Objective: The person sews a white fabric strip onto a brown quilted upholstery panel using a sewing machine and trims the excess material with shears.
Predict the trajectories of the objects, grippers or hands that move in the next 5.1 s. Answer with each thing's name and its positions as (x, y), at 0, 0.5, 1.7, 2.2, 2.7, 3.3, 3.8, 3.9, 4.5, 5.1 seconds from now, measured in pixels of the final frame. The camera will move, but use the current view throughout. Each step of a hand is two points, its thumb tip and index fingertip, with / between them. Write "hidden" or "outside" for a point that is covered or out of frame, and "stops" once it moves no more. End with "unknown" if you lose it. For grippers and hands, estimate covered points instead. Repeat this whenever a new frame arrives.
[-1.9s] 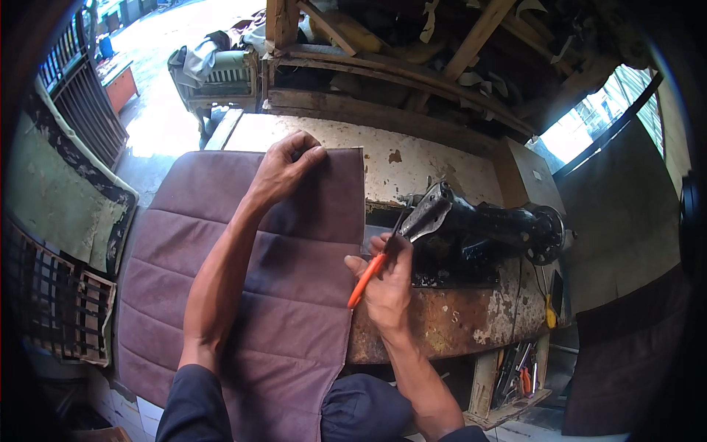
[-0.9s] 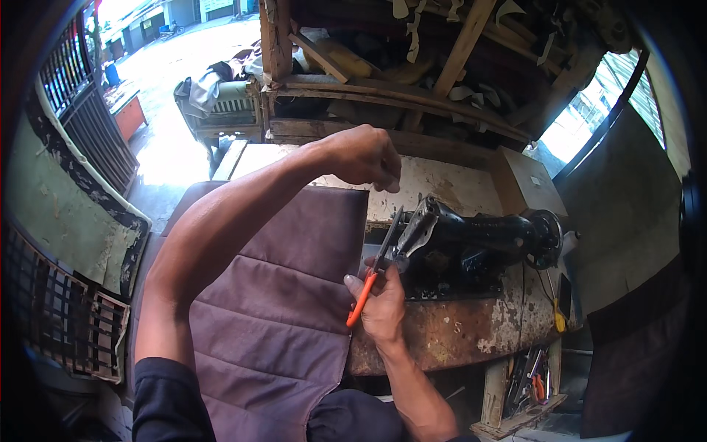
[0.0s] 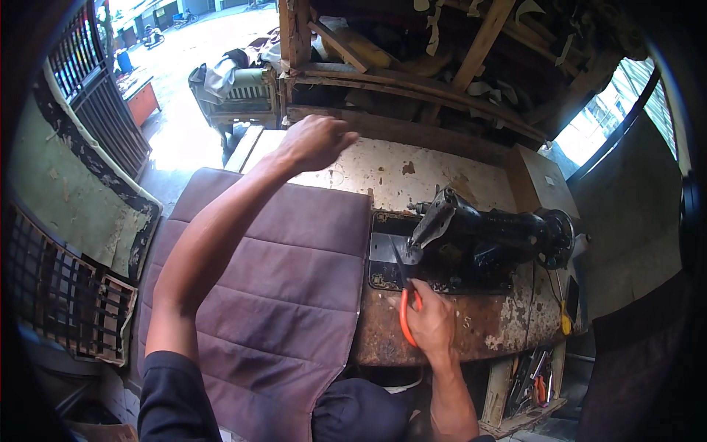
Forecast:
brown quilted upholstery panel: (268, 293) (276, 261) hidden hidden (297, 263) (256, 254) (256, 251) (254, 251) (250, 250) (288, 234)
orange-handled shears: (405, 293) (480, 316) stops
left hand: (355, 136)/(344, 135) (242, 67)/(238, 97) unknown
right hand: (392, 299)/(413, 282) (404, 278)/(423, 239) (129, 129)/(141, 114) unknown

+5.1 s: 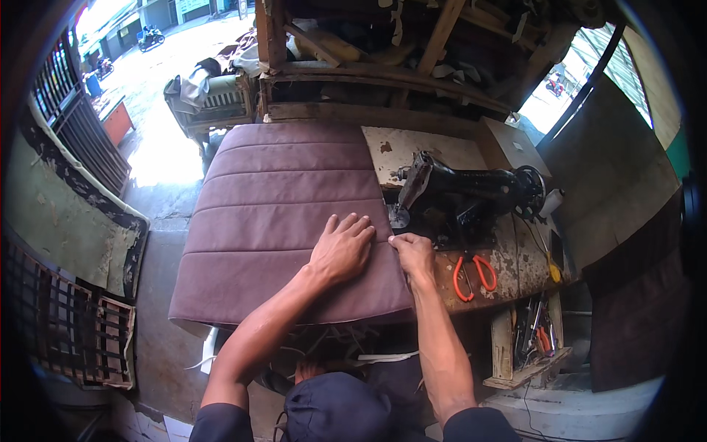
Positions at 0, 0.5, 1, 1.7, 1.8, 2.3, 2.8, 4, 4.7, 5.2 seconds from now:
brown quilted upholstery panel: (287, 215) (309, 204) (313, 201) (315, 198) (314, 198) stops
left hand: (366, 245)/(373, 226) (377, 245)/(390, 227) (373, 256)/(388, 238) (376, 246)/(393, 230) (374, 249)/(391, 231) (374, 247)/(391, 231) (368, 245)/(388, 231) (372, 242)/(391, 228) (372, 240)/(392, 226) (409, 173)/(403, 171)
right hand: (391, 237)/(392, 241) (395, 229)/(401, 235) (438, 216)/(440, 226) (539, 166)/(545, 176) (539, 160)/(542, 162) (434, 217)/(430, 215) (461, 200)/(461, 203) (544, 176)/(535, 179) (552, 190)/(545, 190) (559, 214)/(562, 208)

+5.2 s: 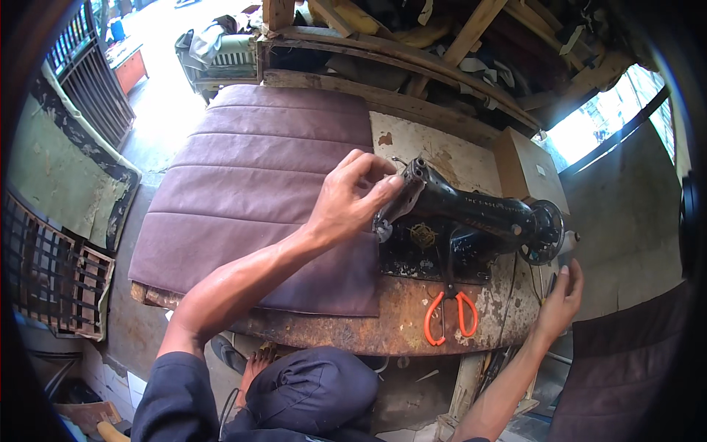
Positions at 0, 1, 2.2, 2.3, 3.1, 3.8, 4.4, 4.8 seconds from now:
brown quilted upholstery panel: (267, 193) (267, 193) (267, 193) (267, 193) (267, 193) (257, 205) (251, 210) (251, 210)
orange-handled shears: (450, 299) (450, 299) (421, 329) (423, 326) (458, 300) stops
left hand: (394, 180)/(389, 175) (414, 378)/(417, 366) (383, 271)/(379, 267) (384, 279)/(380, 276) (361, 237)/(361, 231) (372, 221)/(372, 215) stops
right hand: (568, 268)/(572, 259) (432, 326)/(424, 318) (422, 333)/(397, 318) (419, 329)/(406, 314) (563, 201)/(553, 204) (545, 173)/(545, 183) stops

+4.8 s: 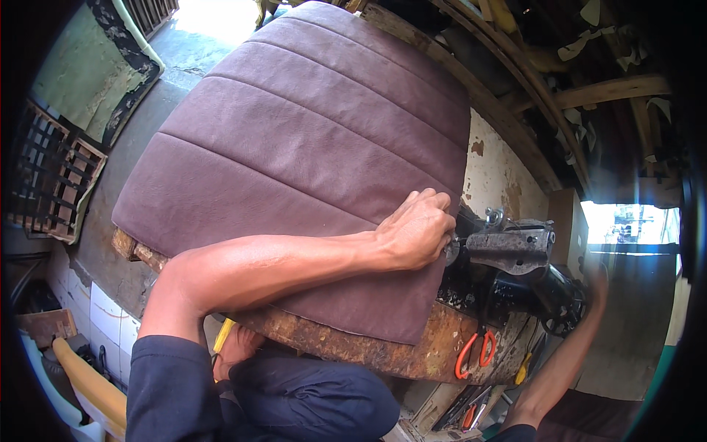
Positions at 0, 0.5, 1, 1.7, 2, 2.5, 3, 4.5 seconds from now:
brown quilted upholstery panel: (304, 166) (315, 164) (346, 166) (358, 163) (354, 161) (346, 158) (348, 165) (351, 156)
left hand: (447, 238)/(444, 233) (445, 246)/(444, 238) (435, 241)/(438, 233) (416, 273)/(437, 261) (414, 272)/(437, 265) (410, 270)/(431, 259) (401, 286)/(424, 276) (409, 264)/(434, 257)
right hand: (587, 250)/(582, 256) (614, 268)/(610, 265) (445, 252)/(446, 249) (402, 356)/(397, 348) (390, 380)/(389, 379) (458, 291)/(451, 290) (480, 210)/(469, 193) (466, 223)/(468, 205)

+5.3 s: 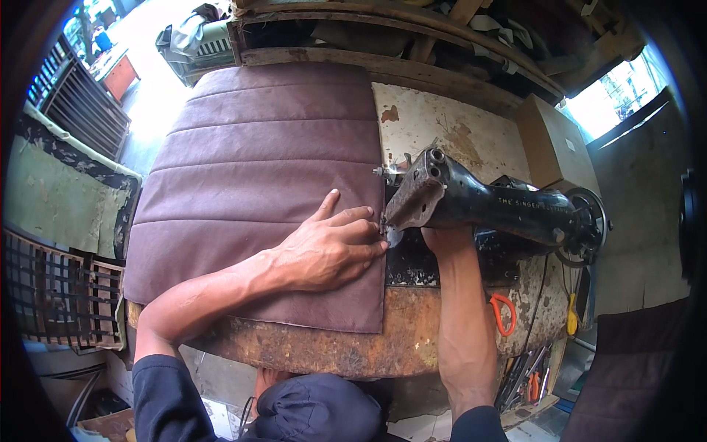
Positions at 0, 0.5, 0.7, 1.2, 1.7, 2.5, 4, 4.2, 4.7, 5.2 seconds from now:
brown quilted upholstery panel: (265, 188) (264, 185) (247, 186) (194, 233) (200, 231) (224, 225) (223, 223) (223, 222) (227, 235) (194, 233)
orange-handled shears: (499, 307) (499, 307) (499, 307) (481, 310) (478, 306) (376, 388) (344, 341) (344, 329) (364, 320) (448, 305)
left hand: (361, 263)/(385, 247) (356, 257)/(381, 231) (334, 256)/(346, 214) (271, 311)/(269, 266) (300, 282)/(310, 250) (335, 277)/(336, 268) (350, 280)/(348, 263) (352, 277)/(350, 260) (362, 216)/(353, 204) (321, 326)/(339, 297)
right hand: (418, 188)/(412, 171) (433, 170)/(408, 161) (447, 203)/(431, 203) (487, 330)/(499, 294) (479, 326)/(498, 292) (367, 394)/(379, 358) (327, 358)/(345, 331) (322, 348)/(338, 323) (341, 336)/(359, 311) (424, 325)/(453, 300)

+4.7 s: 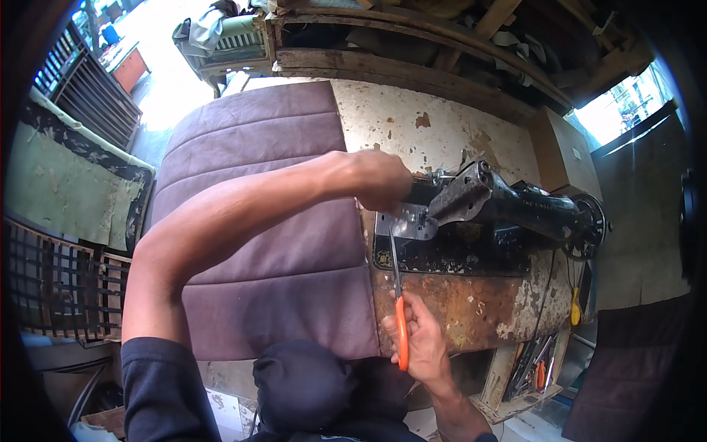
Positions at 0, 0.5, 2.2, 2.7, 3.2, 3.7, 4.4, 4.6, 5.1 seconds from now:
brown quilted upholstery panel: (265, 227) (235, 223) (561, 348) hidden hidden hidden (643, 248) stops
orange-handled shears: (399, 304) (470, 290) (493, 291) stops
left hand: (395, 210)/(386, 200) (363, 310)/(376, 284) unknown
right hand: (382, 318)/(393, 296) (452, 306)/(475, 284) unknown

